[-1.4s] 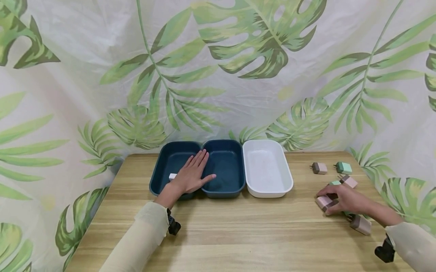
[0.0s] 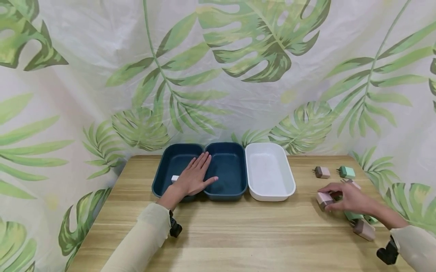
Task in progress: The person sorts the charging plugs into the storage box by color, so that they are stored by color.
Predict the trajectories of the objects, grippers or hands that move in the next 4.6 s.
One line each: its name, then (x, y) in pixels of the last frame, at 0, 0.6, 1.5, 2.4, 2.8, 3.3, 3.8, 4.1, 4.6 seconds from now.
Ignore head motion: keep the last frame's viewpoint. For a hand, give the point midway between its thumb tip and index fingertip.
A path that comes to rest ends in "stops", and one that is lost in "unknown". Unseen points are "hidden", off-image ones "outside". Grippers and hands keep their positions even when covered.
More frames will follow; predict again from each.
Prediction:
pink charging plug: (324, 199) (321, 184) (300, 173) (275, 166) (266, 164) (255, 161) (245, 157) (240, 155) (234, 152)
right hand: (311, 199) (308, 185) (288, 174) (264, 167) (255, 165) (243, 162) (234, 158) (229, 156) (222, 153)

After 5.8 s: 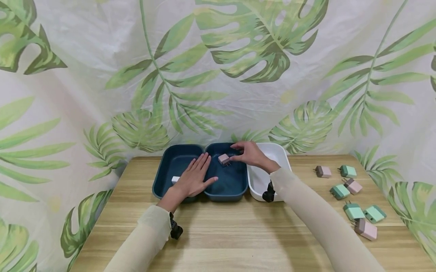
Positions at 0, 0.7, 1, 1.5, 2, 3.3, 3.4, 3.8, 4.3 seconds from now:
right hand: (223, 153) (231, 154) (237, 156) (249, 161) (262, 163) (293, 164) (295, 164) (301, 165) (307, 167)

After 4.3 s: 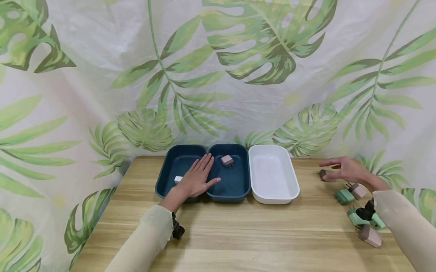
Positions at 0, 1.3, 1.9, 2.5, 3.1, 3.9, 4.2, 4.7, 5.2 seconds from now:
pink charging plug: (326, 175) (326, 177) (325, 178) (324, 172) (318, 167) (305, 162) (298, 161) (283, 159) (268, 159)
right hand: (311, 170) (313, 175) (312, 177) (311, 171) (306, 166) (292, 161) (285, 161) (272, 159) (257, 159)

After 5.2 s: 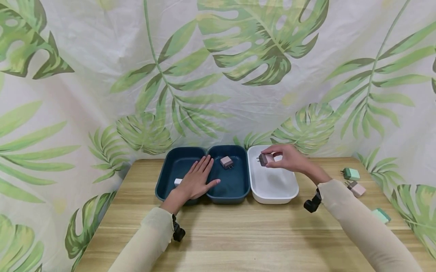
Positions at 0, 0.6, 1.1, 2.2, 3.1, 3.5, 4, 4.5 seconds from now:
pink charging plug: (266, 159) (253, 160) (246, 163) (239, 164) (234, 177) stops
right hand: (256, 159) (242, 160) (234, 162) (227, 165) (228, 166) (232, 165) (240, 165) (250, 168)

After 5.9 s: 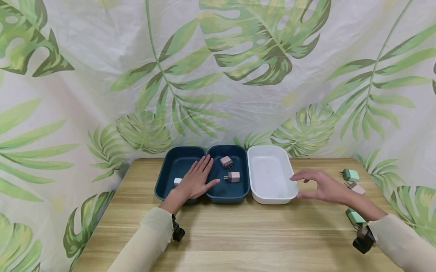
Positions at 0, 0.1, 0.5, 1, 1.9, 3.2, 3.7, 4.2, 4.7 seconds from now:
right hand: (284, 187) (287, 188) (295, 196) (308, 205) (329, 215) (351, 227) (353, 229) stops

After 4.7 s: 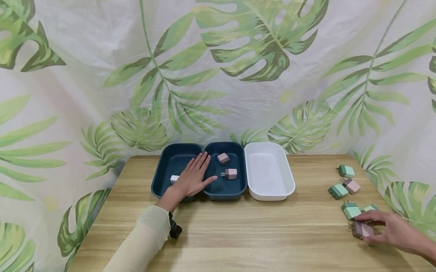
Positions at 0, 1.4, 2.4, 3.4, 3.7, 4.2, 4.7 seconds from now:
pink charging plug: (362, 230) (359, 227) (338, 207) (314, 185) (303, 182) (292, 179) (281, 177)
right hand: (348, 228) (342, 224) (325, 206) (303, 185) (293, 181) (281, 178) (270, 177)

